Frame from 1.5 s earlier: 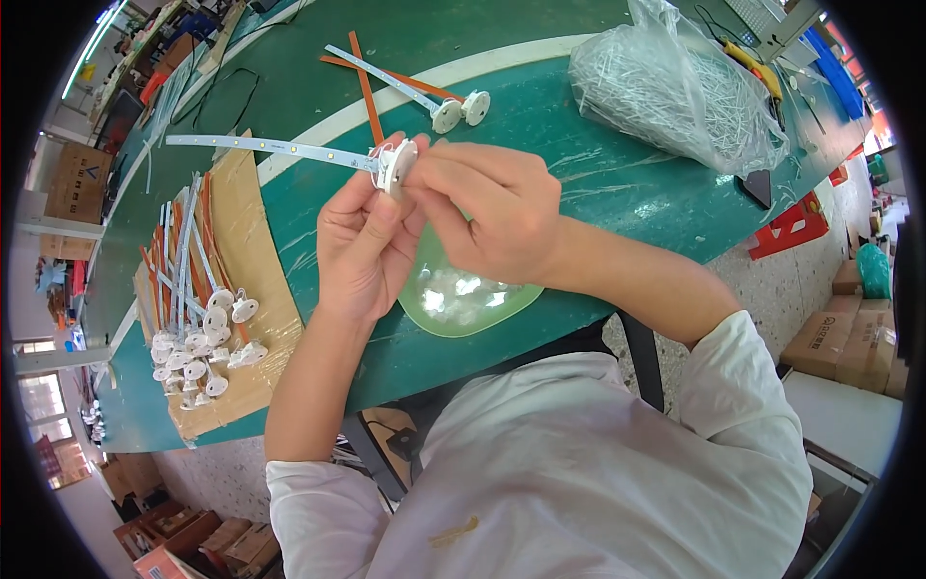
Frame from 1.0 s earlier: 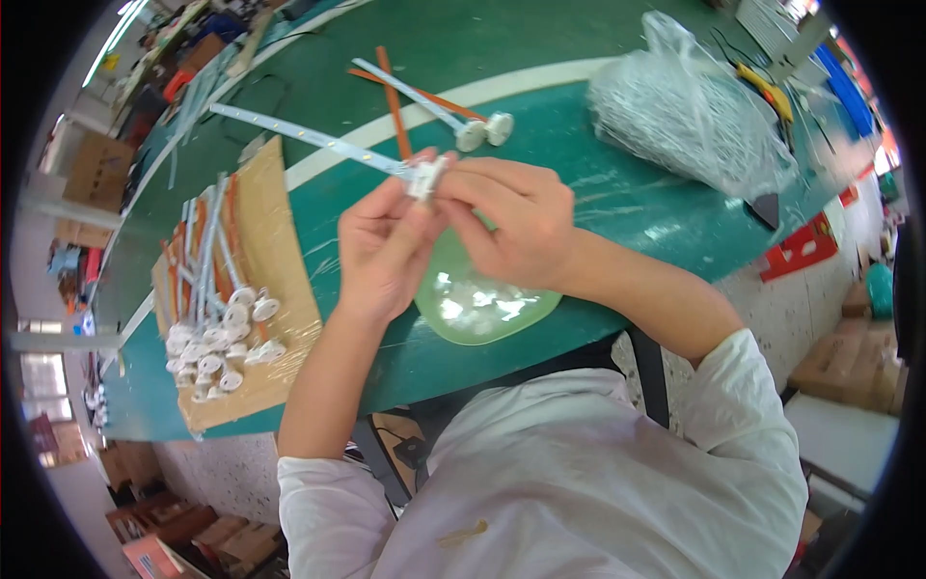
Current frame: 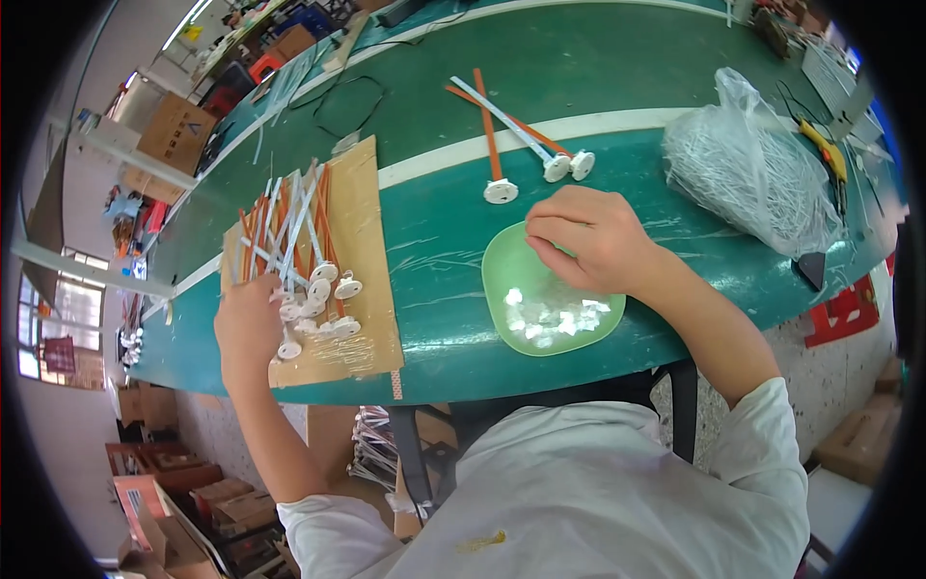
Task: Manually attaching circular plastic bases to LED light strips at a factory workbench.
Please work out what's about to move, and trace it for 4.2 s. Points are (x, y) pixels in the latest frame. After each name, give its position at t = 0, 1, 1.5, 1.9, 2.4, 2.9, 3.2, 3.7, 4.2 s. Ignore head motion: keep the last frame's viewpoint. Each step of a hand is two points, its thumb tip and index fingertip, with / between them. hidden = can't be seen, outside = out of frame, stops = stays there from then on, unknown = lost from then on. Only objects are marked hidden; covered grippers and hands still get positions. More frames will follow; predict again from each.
LED strip with round white base: (511, 126) (443, 138) (459, 140) (416, 151) (429, 153) (424, 150) (425, 151) (433, 152) (413, 159)
left hand: (276, 303)/(271, 282) (511, 250)/(522, 209) (488, 238)/(509, 206) (451, 206)/(476, 189) (461, 212)/(482, 192) (464, 221)/(487, 189) (468, 227)/(490, 194) (467, 234)/(495, 201) (428, 220)/(466, 188)
right hand: (545, 238)/(543, 231) (534, 240)/(520, 226) (526, 228)/(511, 216) (553, 282)/(541, 268) (559, 279)/(553, 270) (524, 251)/(521, 242) (531, 249)/(542, 222) (527, 255)/(543, 231) (531, 234)/(525, 224)

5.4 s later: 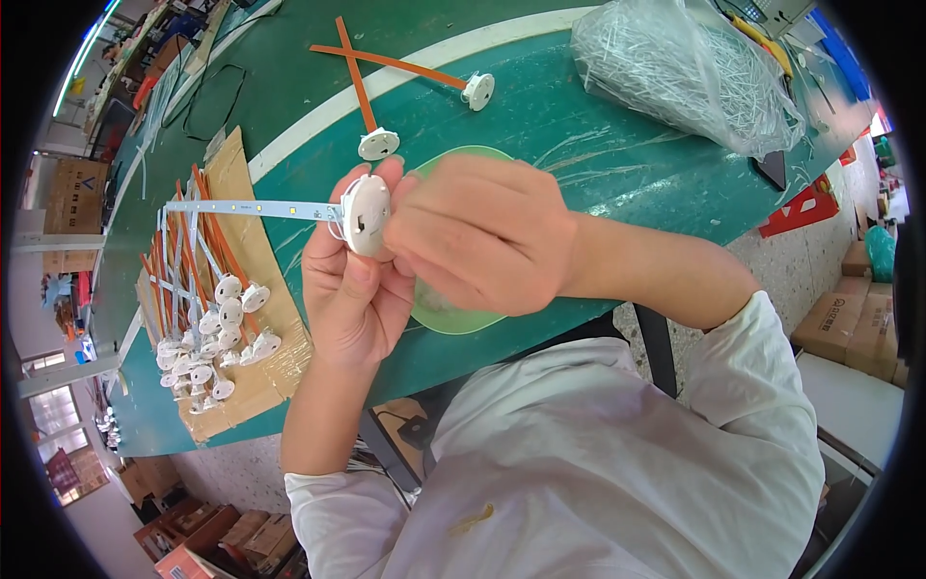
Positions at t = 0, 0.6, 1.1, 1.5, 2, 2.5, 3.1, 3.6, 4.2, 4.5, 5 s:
LED strip with round white base: (275, 210) (163, 193) (142, 340) hidden hidden hidden hidden hidden hidden hidden hidden
orange-backed LED strip with round white base: (405, 65) (405, 65) (394, 61) (406, 58) (333, 67) (305, 97) (296, 98) (301, 96) (300, 93) (350, 90) (381, 78)
left hand: (359, 255)/(362, 160) (301, 250)/(287, 194) (202, 337)/(185, 345) (283, 200)/(258, 193) (356, 195)/(397, 125) (384, 226)/(382, 161) (373, 213)/(376, 159) (379, 210)/(367, 146) (383, 218)/(376, 151) (402, 247)/(405, 176) (420, 245)/(421, 174)
right hand: (414, 223)/(406, 219) (415, 189)/(403, 171) (457, 100)/(457, 89) (486, 105)/(462, 86) (416, 192)/(397, 159) (433, 196)/(414, 194) (435, 189)/(405, 187) (424, 176)/(412, 162) (424, 179)/(423, 157) (408, 185)/(392, 154) (396, 158)/(393, 172)

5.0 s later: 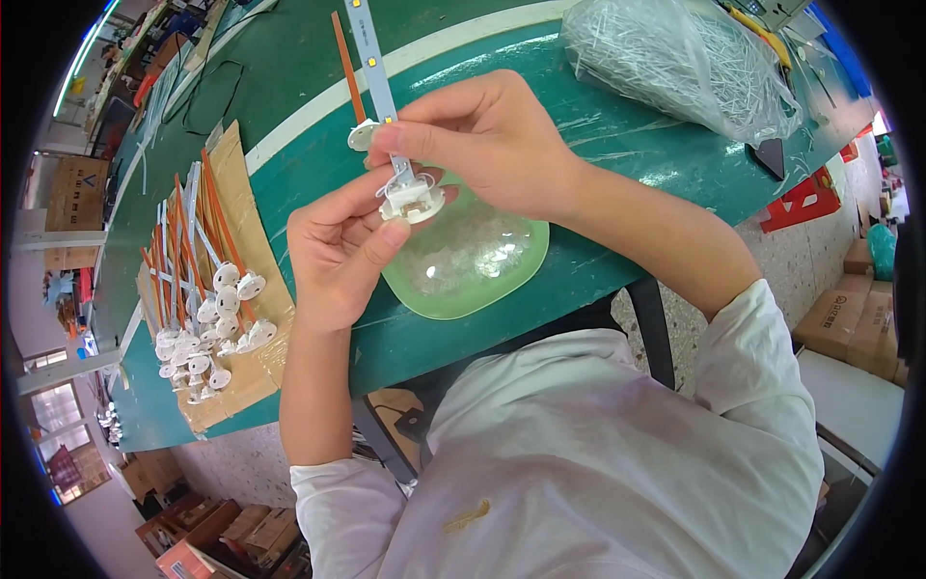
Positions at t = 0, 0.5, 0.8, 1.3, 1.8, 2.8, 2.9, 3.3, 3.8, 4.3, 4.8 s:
orange-backed LED strip with round white base: (373, 69) (280, 88) (304, 84) (307, 78) (238, 178) (249, 181) (260, 189) (268, 194) (241, 202) (184, 177) (149, 305)
left hand: (406, 229)/(408, 160) (323, 172)/(328, 130) (350, 175)/(351, 134) (358, 175)/(358, 138) (347, 222)/(324, 143) (344, 280)/(322, 185) (358, 298)/(330, 194) (358, 280)/(331, 187) (371, 269)/(334, 182) (334, 248)/(301, 188) (177, 350)/(153, 336)
right hand: (381, 144)/(380, 158) (468, 188)/(452, 182) (476, 204)/(458, 195) (470, 206)/(463, 199) (392, 196)/(391, 186) (423, 239)/(400, 217) (425, 249)/(402, 228) (417, 238)/(396, 225) (425, 221)/(409, 209) (409, 229)/(407, 223) (406, 209)/(412, 205)

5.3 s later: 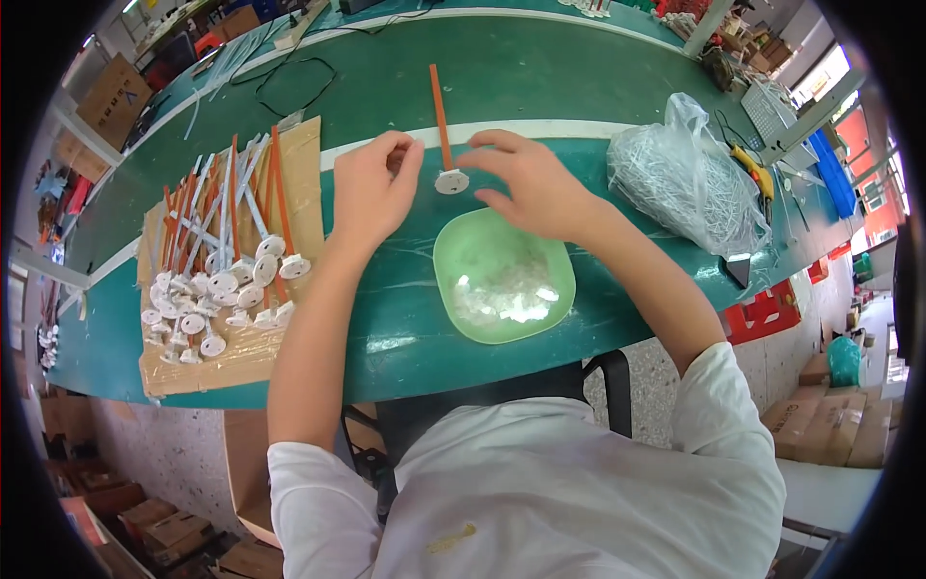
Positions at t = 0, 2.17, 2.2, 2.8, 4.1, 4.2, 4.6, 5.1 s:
orange-backed LED strip with round white base: (441, 122) (441, 122) (441, 122) (478, 81) (455, 123) (432, 121) (417, 128) (412, 129)
right hand: (486, 187)/(471, 167) (471, 184)/(449, 166) (466, 185)/(442, 170) (505, 204)/(513, 183) (506, 192)/(505, 182) (500, 197)/(498, 182) (486, 265)/(473, 253) (493, 233)/(487, 226)

